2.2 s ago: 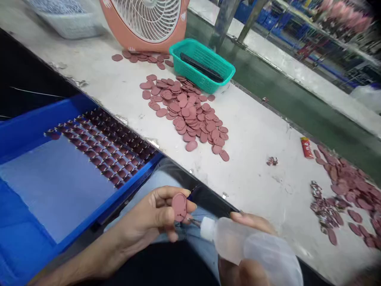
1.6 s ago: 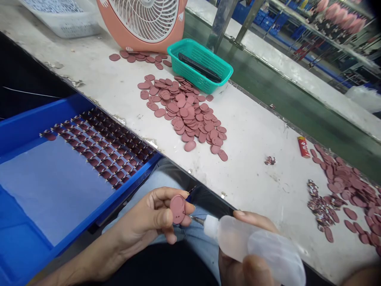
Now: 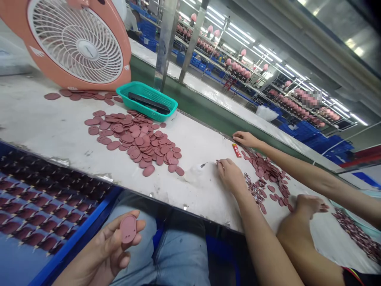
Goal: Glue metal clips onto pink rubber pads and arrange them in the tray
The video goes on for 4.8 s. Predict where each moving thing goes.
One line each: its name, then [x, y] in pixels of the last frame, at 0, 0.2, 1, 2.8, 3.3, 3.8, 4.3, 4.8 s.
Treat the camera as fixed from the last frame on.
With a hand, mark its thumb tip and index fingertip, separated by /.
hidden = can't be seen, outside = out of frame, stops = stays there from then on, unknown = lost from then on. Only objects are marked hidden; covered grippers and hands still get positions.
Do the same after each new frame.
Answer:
pink oval rubber pad: hidden hidden [131, 250] [132, 264] [132, 255] [128, 254] [122, 247] [101, 211]
metal clip with pink strap: [218, 163] [217, 171] [130, 249] outside [125, 265] [123, 264] [119, 257] [82, 228]
right hand: [215, 163]/[216, 161] [217, 168]/[213, 170] [146, 250]/[140, 248] unknown

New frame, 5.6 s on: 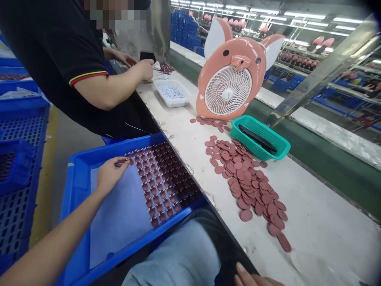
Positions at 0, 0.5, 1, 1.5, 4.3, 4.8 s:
clear plastic glue bottle: [338, 276] [338, 276] [338, 276] outside hidden hidden
pink oval rubber pad: [120, 163] [126, 159] [131, 161] [135, 162] stops
pink oval rubber pad: [219, 170] [219, 170] [219, 170] [218, 196] outside outside
left hand: [133, 158]/[130, 161] [137, 158]/[133, 157] [168, 154]/[167, 147] [212, 201]/[222, 200] outside outside

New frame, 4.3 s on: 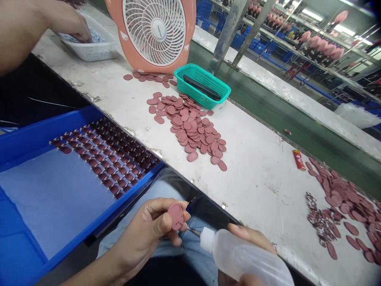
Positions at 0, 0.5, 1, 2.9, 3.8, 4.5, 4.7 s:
clear plastic glue bottle: hidden hidden [245, 255] [247, 151] stops
pink oval rubber pad: [176, 215] [175, 216] [175, 217] [172, 201] [173, 240] [173, 239] [174, 245]
metal clip with pink strap: [288, 132] [288, 132] [288, 132] [322, 99] hidden hidden hidden
left hand: [171, 222]/[182, 207] [172, 217]/[181, 208] [171, 219]/[182, 208] [168, 191]/[177, 192] [167, 241]/[170, 262] [172, 242]/[176, 263] [170, 253]/[178, 263]

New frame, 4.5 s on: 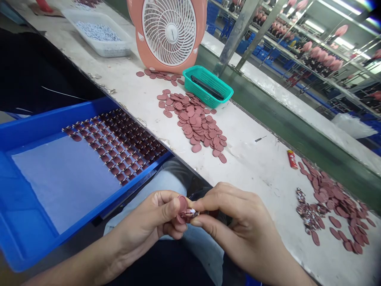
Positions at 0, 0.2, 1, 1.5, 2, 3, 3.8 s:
pink oval rubber pad: [182, 207] [181, 210] [174, 208] [177, 206] [176, 204] [163, 195] [166, 155]
metal clip with pink strap: [190, 213] [185, 219] [170, 213] [176, 211] [175, 210] [161, 199] [159, 159]
left hand: [185, 198]/[185, 221] [184, 205]/[187, 220] [179, 208]/[185, 220] [183, 203]/[184, 222] [182, 199]/[183, 219] [165, 189]/[168, 207] [159, 172]/[155, 170]
right hand: [192, 216]/[190, 214] [191, 224]/[189, 218] [184, 240]/[185, 205] [189, 223]/[185, 215] [186, 221]/[182, 216] [170, 204]/[166, 208] [169, 171]/[167, 163]

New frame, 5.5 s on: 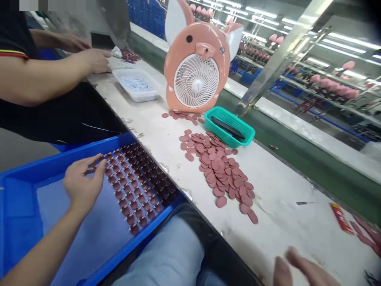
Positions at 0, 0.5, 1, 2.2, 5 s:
clear plastic glue bottle: [281, 203] [286, 206] [227, 261] [242, 274] outside
pink oval rubber pad: [189, 156] [191, 174] hidden [213, 280] [206, 285]
left hand: [115, 166]/[127, 170] [193, 202]/[198, 182] outside outside/[226, 274] outside/[213, 265]

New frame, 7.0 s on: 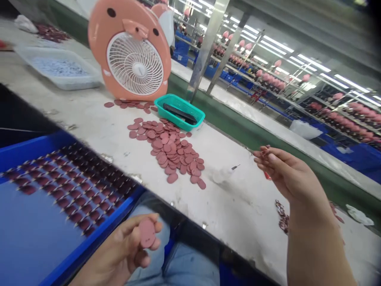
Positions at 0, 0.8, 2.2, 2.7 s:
pink oval rubber pad: hidden [147, 284] outside [146, 275]
metal clip with pink strap: [262, 152] outside outside outside
right hand: [260, 153]/[256, 153] outside unknown

